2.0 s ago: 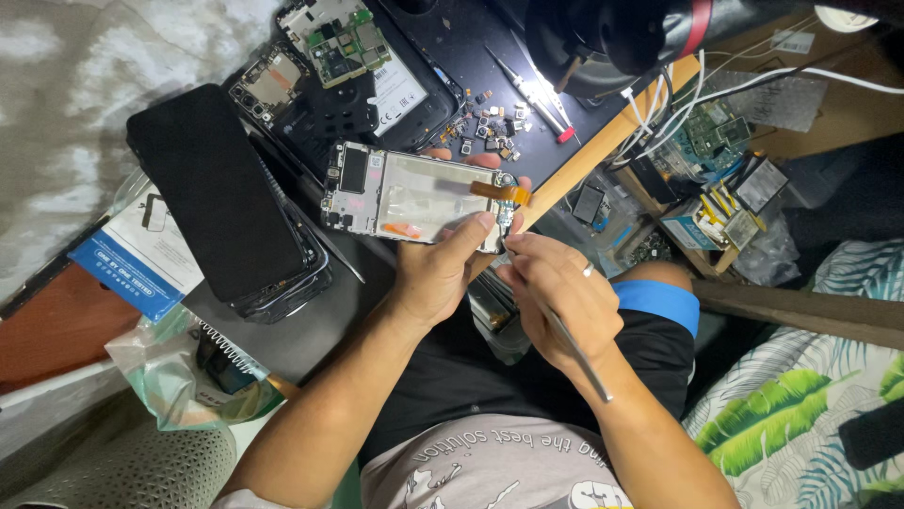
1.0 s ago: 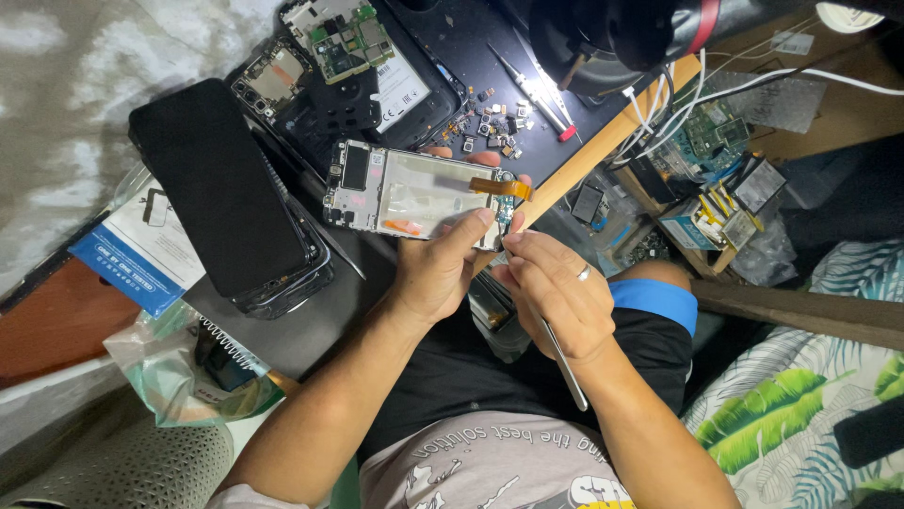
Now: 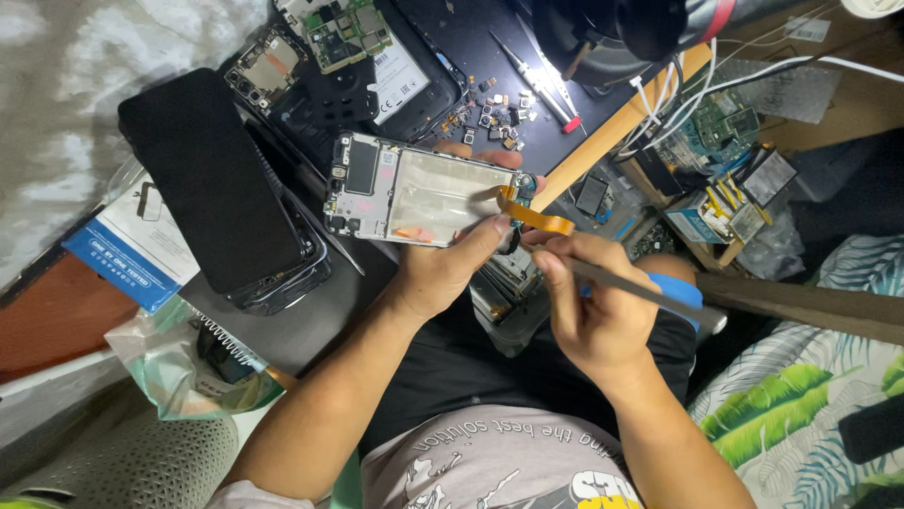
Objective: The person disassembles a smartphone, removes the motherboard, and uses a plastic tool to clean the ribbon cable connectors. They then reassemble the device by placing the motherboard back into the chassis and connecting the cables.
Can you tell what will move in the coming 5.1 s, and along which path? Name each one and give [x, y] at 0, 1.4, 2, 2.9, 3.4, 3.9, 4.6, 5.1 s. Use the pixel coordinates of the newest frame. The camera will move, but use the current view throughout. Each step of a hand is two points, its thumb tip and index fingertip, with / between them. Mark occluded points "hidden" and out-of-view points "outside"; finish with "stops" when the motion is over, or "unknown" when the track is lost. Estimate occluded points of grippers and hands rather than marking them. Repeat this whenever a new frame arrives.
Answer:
silver phone chassis: [424, 192] [424, 189] [422, 188] [424, 189] [427, 186] [441, 194] stops
long metal tweezers: [621, 286] [565, 338] [577, 318] [551, 340] [642, 290] [653, 255] [626, 280] [645, 264]
small circuit board with orange ribbon cable: [520, 205] [512, 199] [509, 199] [508, 191] [514, 200] [528, 221] stops
left hand: [503, 222]/[482, 154] [495, 216]/[468, 143] [495, 216]/[470, 146] [497, 218]/[466, 146] [498, 224]/[473, 141] [500, 235]/[494, 164] stops
right hand: [542, 254]/[560, 245] [510, 256]/[532, 258] [504, 259]/[530, 255] [493, 255]/[523, 258] [552, 256]/[564, 249] [601, 228]/[607, 211] [583, 230]/[584, 219] [585, 215]/[587, 209]

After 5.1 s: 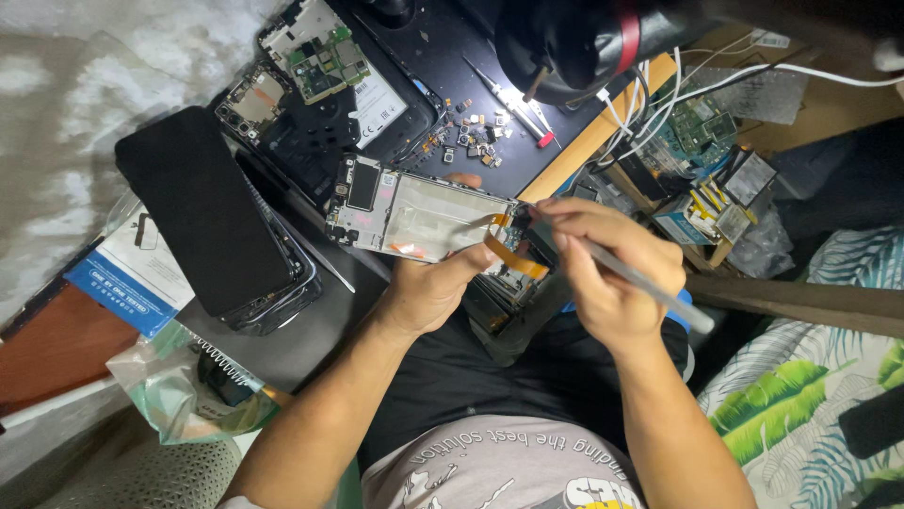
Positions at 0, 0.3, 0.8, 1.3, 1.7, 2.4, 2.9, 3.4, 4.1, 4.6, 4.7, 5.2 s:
long metal tweezers: [621, 271] [637, 249] [641, 230] [633, 277] [649, 226] [653, 263] [614, 264] [617, 267] [603, 303] [580, 340] [574, 343] [568, 352]
small circuit board with orange ribbon cable: [510, 239] [510, 240] [511, 240] [510, 235] [507, 236] [496, 218] stops
left hand: [492, 252]/[476, 182] [489, 254]/[477, 186] [487, 253]/[479, 185] [484, 257]/[477, 184] [484, 249]/[475, 180] [478, 236]/[469, 166] [480, 237]/[471, 168] [476, 235]/[470, 167] [483, 238]/[473, 163] [481, 241]/[464, 168] stops
right hand: [562, 227]/[563, 221] [565, 223]/[564, 218] [576, 219]/[574, 209] [572, 237]/[576, 228] [582, 211]/[582, 204] [595, 242]/[605, 219] [570, 258]/[578, 241] [573, 268]/[582, 251] [541, 286]/[547, 276] [525, 294]/[529, 290] [518, 294]/[523, 289] [509, 301]/[514, 291]

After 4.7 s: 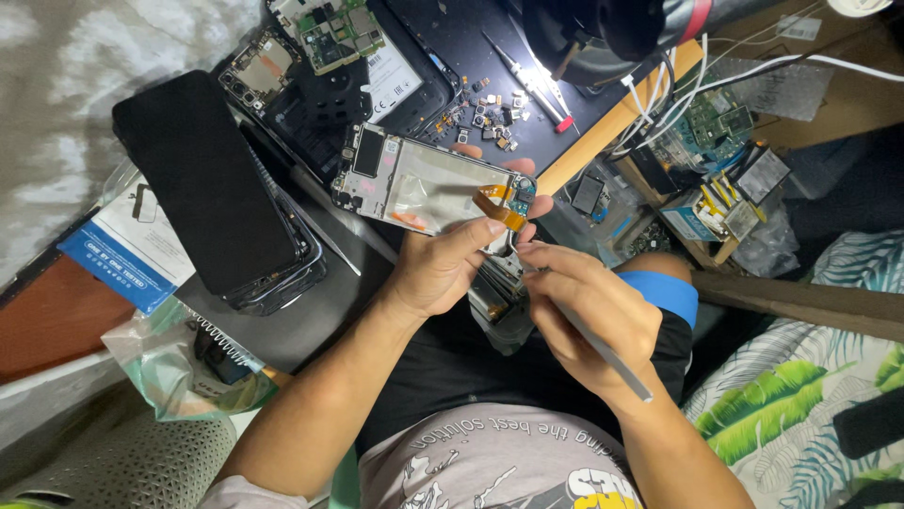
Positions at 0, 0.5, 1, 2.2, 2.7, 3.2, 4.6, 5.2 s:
silver phone chassis: [428, 188] [428, 187] [430, 188] [426, 189] [425, 191] [425, 186] [444, 198] [459, 234]
long metal tweezers: [586, 332] [579, 341] [576, 340] [561, 310] [545, 320] [669, 289] [603, 239] [597, 195]
small circuit board with orange ribbon cable: [510, 205] [509, 201] [509, 199] [512, 197] [512, 189] [508, 194] [538, 212] [542, 239]
left hand: [495, 224]/[477, 148] [495, 220]/[478, 148] [496, 222]/[480, 150] [496, 220]/[483, 154] [493, 215]/[476, 154] [495, 214]/[479, 150] [509, 230]/[509, 167] [515, 234]/[540, 196]
right hand: [531, 280]/[537, 274] [521, 287]/[528, 277] [528, 283]/[527, 276] [514, 252]/[521, 247] [507, 250]/[510, 239] [600, 243]/[586, 253] [532, 240]/[561, 197] [545, 214]/[546, 209]

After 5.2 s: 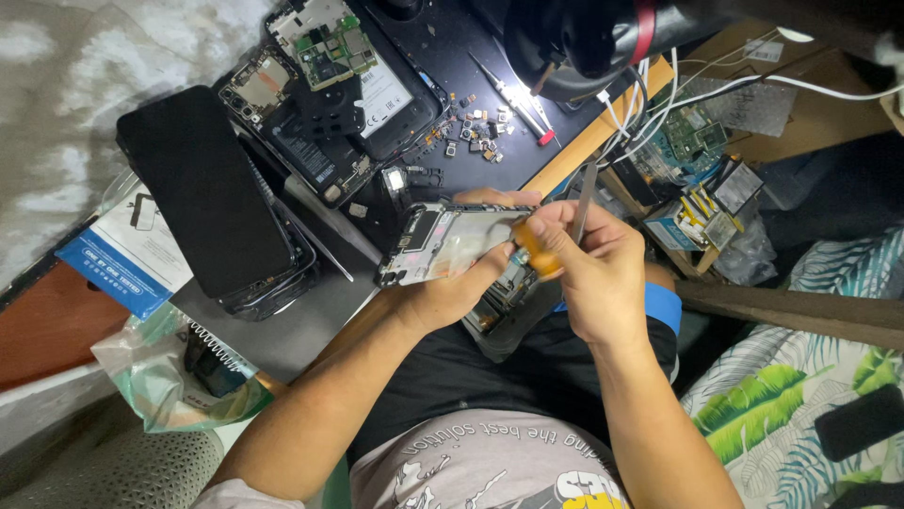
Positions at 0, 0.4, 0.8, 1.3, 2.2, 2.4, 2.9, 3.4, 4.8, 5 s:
silver phone chassis: [452, 243] [449, 238] [430, 207] [446, 200] [439, 217] [441, 222] [435, 218] [410, 214] [408, 319] [386, 336]
long metal tweezers: [583, 205] [592, 210] [632, 235] [631, 233] [599, 270] [602, 271] [598, 268] [601, 266] [608, 245] [554, 206]
small circuit board with orange ribbon cable: [533, 247] [539, 244] [558, 291] [596, 258] [572, 296] [573, 297] [571, 292] [574, 292] [576, 271] [515, 244]
left hand: [506, 243]/[529, 206] [507, 240]/[526, 209] [496, 226]/[481, 168] [501, 240]/[489, 179] [449, 224]/[435, 195] [451, 229]/[437, 199] [446, 232]/[434, 196] [409, 232]/[380, 178] [425, 326]/[365, 276] [410, 346]/[335, 310]
right hand: [534, 224]/[535, 219] [546, 230]/[543, 238] [570, 252]/[572, 254] [583, 253]/[584, 244] [558, 285]/[558, 281] [563, 288]/[561, 282] [560, 285]/[558, 278] [563, 283]/[560, 278] [565, 257]/[566, 255] [508, 229]/[512, 218]

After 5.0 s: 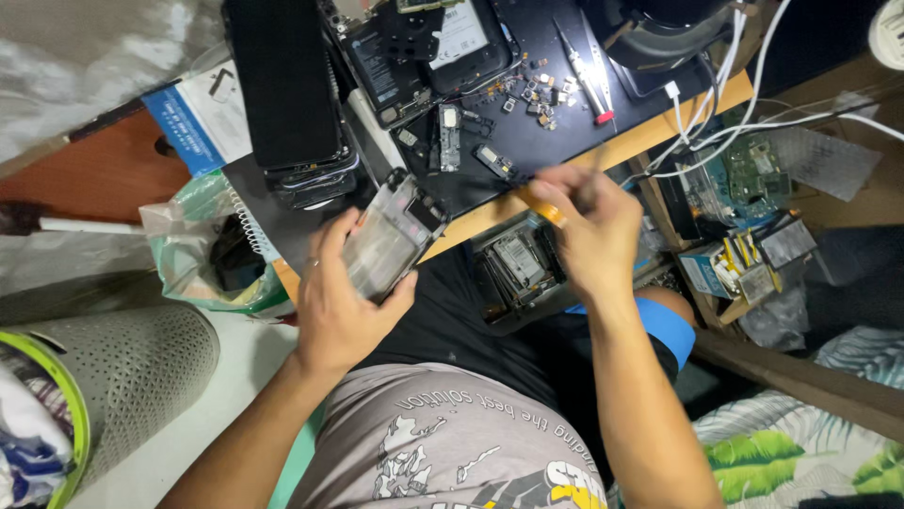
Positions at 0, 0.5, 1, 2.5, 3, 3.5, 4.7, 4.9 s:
silver phone chassis: [393, 235] [392, 243] [458, 173] stops
long metal tweezers: [593, 177] [519, 153] [659, 224] [540, 234] [566, 230] [563, 172] [595, 192] [624, 184]
small circuit board with orange ribbon cable: [542, 206] [489, 191] [614, 283] [549, 212] [506, 262] [499, 216] [549, 207] [568, 217]
small black speaker module: [499, 164] [488, 166] hidden [504, 233] [494, 237] hidden [513, 200] [489, 200]
left hand: [411, 273]/[349, 208] [400, 276]/[360, 224] [463, 226]/[439, 155] [516, 191]/[518, 177] [511, 218]/[508, 209] [460, 125]/[465, 125] [488, 183]/[493, 172] [445, 202]/[439, 187]
right hand: [540, 189]/[547, 179] [499, 182]/[513, 162] [612, 260]/[610, 238] [540, 225]/[527, 226] [519, 254]/[517, 252] [510, 204]/[512, 210] [540, 215]/[535, 207] [576, 187]/[564, 189]

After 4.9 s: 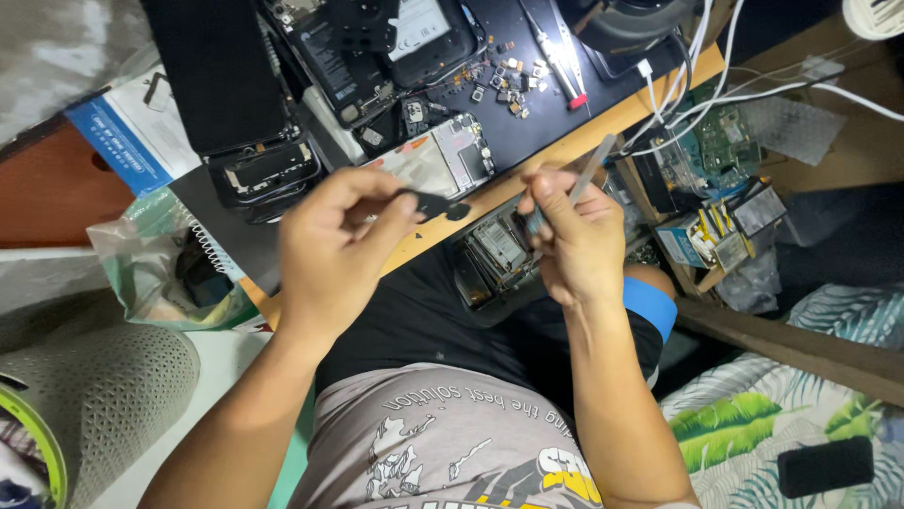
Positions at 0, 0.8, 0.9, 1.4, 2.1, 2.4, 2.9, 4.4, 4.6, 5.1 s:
long metal tweezers: [588, 173] [606, 194] [607, 196] [610, 204] [601, 205] [602, 207] [618, 217] [558, 282] hidden hidden
small circuit board with orange ribbon cable: [535, 209] [547, 226] [546, 231] [547, 231] [534, 240] [536, 239] [538, 250] [513, 268] [518, 269] [511, 261]
small black speaker module: [435, 206] [517, 246] [513, 250] [518, 254] [504, 256] [505, 256] [503, 259] [487, 268] [487, 271] [487, 263]
left hand: [407, 205]/[401, 190] [495, 250]/[493, 231] [500, 253]/[497, 242] [504, 265]/[488, 203] [501, 269]/[505, 227] [499, 273]/[506, 228] [498, 274]/[505, 229] [492, 280]/[507, 245] [494, 279]/[507, 245] [499, 277]/[502, 247]
right hand: [541, 179]/[530, 181] [563, 214]/[552, 214] [562, 208]/[550, 206] [568, 213]/[554, 214] [565, 213]/[545, 218] [561, 210]/[543, 215] [568, 222]/[556, 225] [522, 280]/[523, 253] [519, 286]/[523, 256] [520, 271]/[518, 253]

